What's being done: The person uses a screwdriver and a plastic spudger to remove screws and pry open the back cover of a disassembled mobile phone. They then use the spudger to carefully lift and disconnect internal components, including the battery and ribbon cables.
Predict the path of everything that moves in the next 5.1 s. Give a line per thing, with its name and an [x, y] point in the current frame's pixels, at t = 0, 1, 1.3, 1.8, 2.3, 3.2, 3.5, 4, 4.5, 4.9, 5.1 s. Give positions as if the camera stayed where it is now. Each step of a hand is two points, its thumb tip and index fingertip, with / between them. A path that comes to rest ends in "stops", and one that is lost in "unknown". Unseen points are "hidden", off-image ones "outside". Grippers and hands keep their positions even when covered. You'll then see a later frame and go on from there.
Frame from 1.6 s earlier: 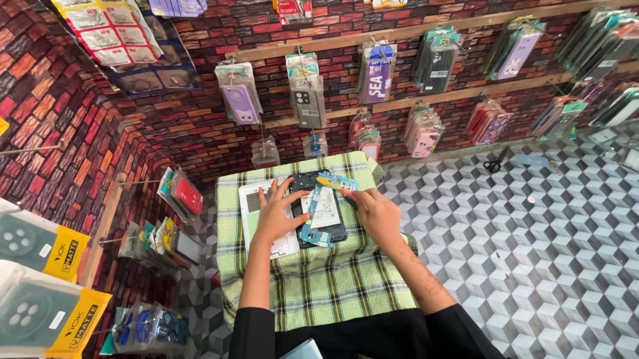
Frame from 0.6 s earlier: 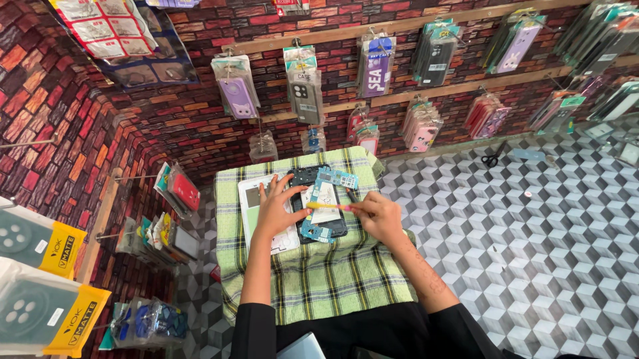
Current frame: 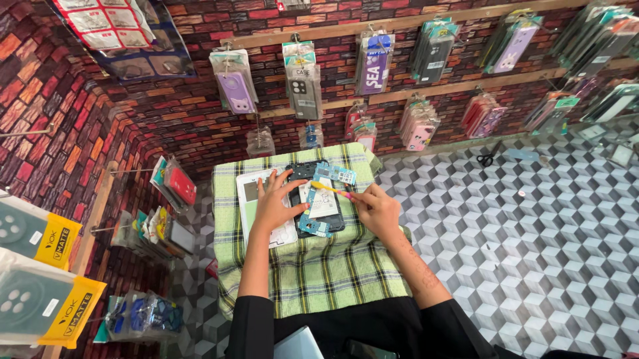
left hand: [310, 209]/[305, 184] [311, 208]/[303, 179] [311, 208]/[303, 180] [311, 208]/[304, 180] [311, 223]/[304, 182] [313, 226]/[305, 182] [312, 227]/[307, 183] stops

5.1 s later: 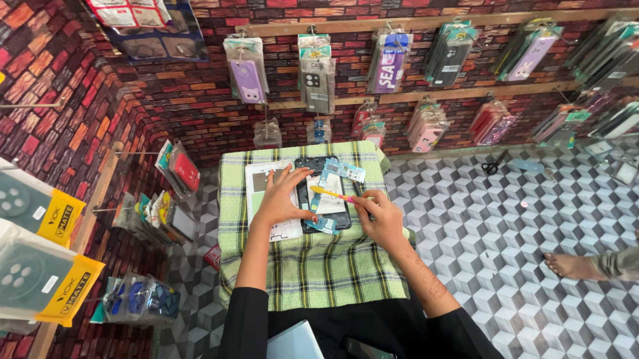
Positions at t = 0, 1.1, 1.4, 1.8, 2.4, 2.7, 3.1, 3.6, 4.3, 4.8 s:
yellow and pink toothbrush: [340, 196] [343, 198] [342, 202] [343, 201] [340, 206] [340, 203] [337, 204] [337, 207] [338, 208] [334, 224]
left hand: [317, 226]/[312, 172] [316, 215]/[307, 172] [315, 215]/[307, 171] [316, 215]/[307, 171] [315, 213]/[307, 174] [315, 229]/[314, 187] [314, 229]/[317, 193] [306, 194]/[316, 193] stops
right hand: [357, 205]/[355, 199] [361, 208]/[358, 200] [362, 211]/[357, 203] [367, 210]/[360, 202] [363, 214]/[355, 206] [361, 212]/[353, 205] [360, 213]/[351, 206] [360, 216]/[352, 208] [361, 218]/[350, 209] [358, 226]/[348, 221]

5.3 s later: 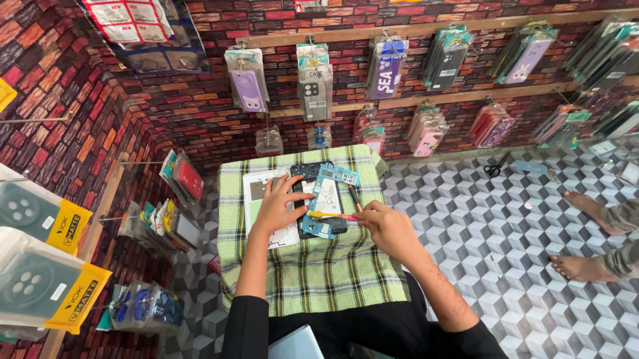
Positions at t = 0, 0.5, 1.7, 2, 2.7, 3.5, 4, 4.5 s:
yellow and pink toothbrush: [339, 215] [337, 216] [335, 217] [334, 217] [332, 219] [332, 231] [335, 228] [358, 229]
right hand: [364, 221]/[355, 216] [363, 222]/[353, 216] [362, 225]/[349, 217] [361, 223]/[349, 216] [358, 226]/[348, 220] [355, 234]/[345, 227] [362, 229]/[348, 223] [382, 230]/[374, 224]

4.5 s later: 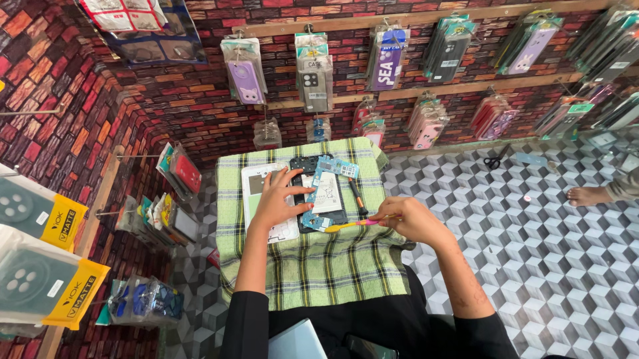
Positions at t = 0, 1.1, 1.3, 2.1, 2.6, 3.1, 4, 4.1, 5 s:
yellow and pink toothbrush: [357, 223] [349, 220] [338, 221] [351, 216] [351, 216] [353, 212] [352, 213] [352, 213] [348, 223]
right hand: [382, 224]/[373, 217] [372, 223]/[366, 216] [360, 224]/[349, 216] [374, 221]/[366, 214] [374, 220]/[368, 215] [380, 215]/[370, 209] [376, 217]/[369, 211] [377, 217]/[370, 211] [375, 225]/[364, 220]

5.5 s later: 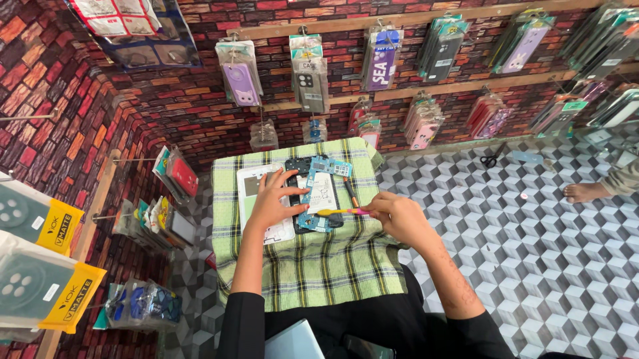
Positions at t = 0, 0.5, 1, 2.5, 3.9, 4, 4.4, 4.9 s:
yellow and pink toothbrush: [349, 211] [341, 218] [329, 226] [355, 218] [357, 220] [359, 223] [370, 177] [357, 188]
left hand: [308, 210]/[307, 195] [308, 210]/[307, 195] [308, 210]/[306, 195] [310, 215]/[307, 196] [311, 221]/[307, 183] [311, 220]/[304, 179] [308, 211]/[296, 194] [304, 204]/[292, 195]
right hand: [372, 214]/[366, 208] [365, 219]/[357, 214] [354, 227]/[346, 222] [377, 221]/[368, 213] [380, 221]/[370, 214] [383, 223]/[373, 216] [383, 191]/[383, 177] [354, 211]/[363, 197]

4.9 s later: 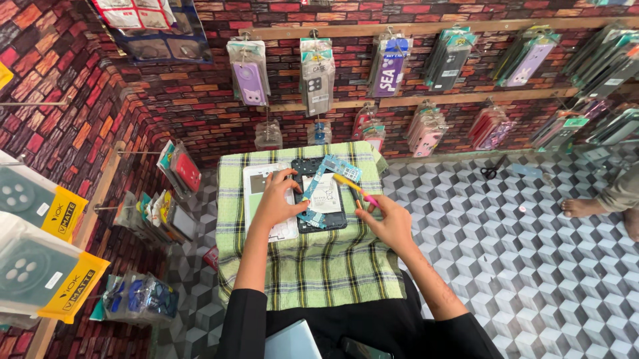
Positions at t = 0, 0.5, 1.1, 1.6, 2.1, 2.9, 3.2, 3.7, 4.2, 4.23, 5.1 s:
yellow and pink toothbrush: [361, 191] [361, 192] [359, 197] [364, 191] [366, 186] [325, 184] [321, 207] [321, 217] [356, 195] stops
blue phone circuit board: [313, 185] [314, 187] [305, 167] [314, 178] [313, 185] [309, 187] [310, 187] [300, 195] stops
left hand: [308, 204]/[296, 195] [306, 206]/[296, 201] [285, 183]/[281, 178] [291, 189]/[293, 183] [288, 182]/[288, 177] [271, 170]/[279, 169] [290, 176]/[278, 164] [296, 184]/[289, 175] [304, 190]/[288, 172] [303, 190]/[288, 171] [299, 185]/[291, 178]
right hand: [358, 213]/[367, 200] [357, 216]/[365, 203] [357, 220]/[364, 204] [358, 213]/[369, 204] [359, 210]/[370, 201] [338, 190]/[338, 179] [335, 212]/[339, 201] [325, 234]/[334, 218] [366, 207]/[368, 200] stops

